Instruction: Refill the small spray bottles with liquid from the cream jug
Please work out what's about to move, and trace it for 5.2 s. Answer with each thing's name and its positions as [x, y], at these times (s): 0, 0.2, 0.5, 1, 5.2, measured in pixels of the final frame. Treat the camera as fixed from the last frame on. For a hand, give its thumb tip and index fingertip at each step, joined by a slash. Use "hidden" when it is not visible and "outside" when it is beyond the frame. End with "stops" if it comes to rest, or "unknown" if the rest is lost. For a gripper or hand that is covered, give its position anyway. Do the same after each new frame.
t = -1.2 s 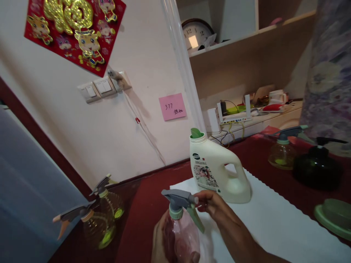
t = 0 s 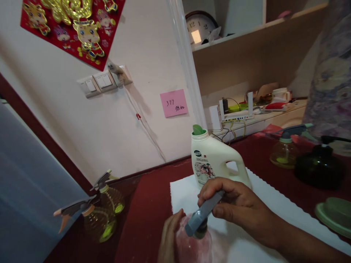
pink translucent bottle: hidden [188, 238] [179, 233] [185, 232] [186, 217]
grey and green spray head: [202, 215] [197, 206] [186, 196] [204, 203] [311, 243]
cream jug with green spout: [216, 162] [216, 162] [216, 162] [216, 162] [215, 170]
right hand: [209, 210]/[206, 201] [206, 191]/[204, 175] [194, 221]/[195, 211] [193, 220]/[197, 210] [226, 161]/[229, 157]

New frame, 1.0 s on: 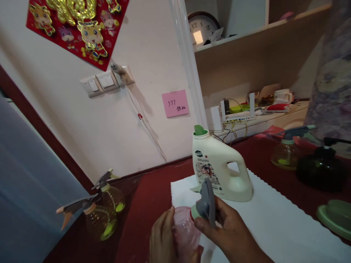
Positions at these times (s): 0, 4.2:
pink translucent bottle: [185, 232] [186, 216]
grey and green spray head: [205, 203] [313, 245]
left hand: [188, 238]/[171, 210] [179, 222]/[168, 205]
right hand: [194, 219]/[198, 210] [227, 161]/[230, 157]

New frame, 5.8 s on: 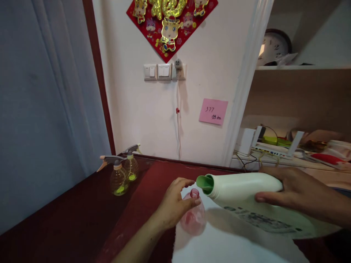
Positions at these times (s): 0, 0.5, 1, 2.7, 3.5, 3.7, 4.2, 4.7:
cream jug with green spout: [264, 202] [262, 201] [259, 199] [259, 193] stops
left hand: [200, 199]/[198, 184] [199, 201]/[199, 188] [202, 198]/[202, 188] stops
right hand: [252, 193]/[260, 191] [250, 197]/[257, 187] [249, 194]/[254, 186] [254, 191]/[256, 178] [250, 190]/[255, 182] [248, 191]/[255, 184] stops

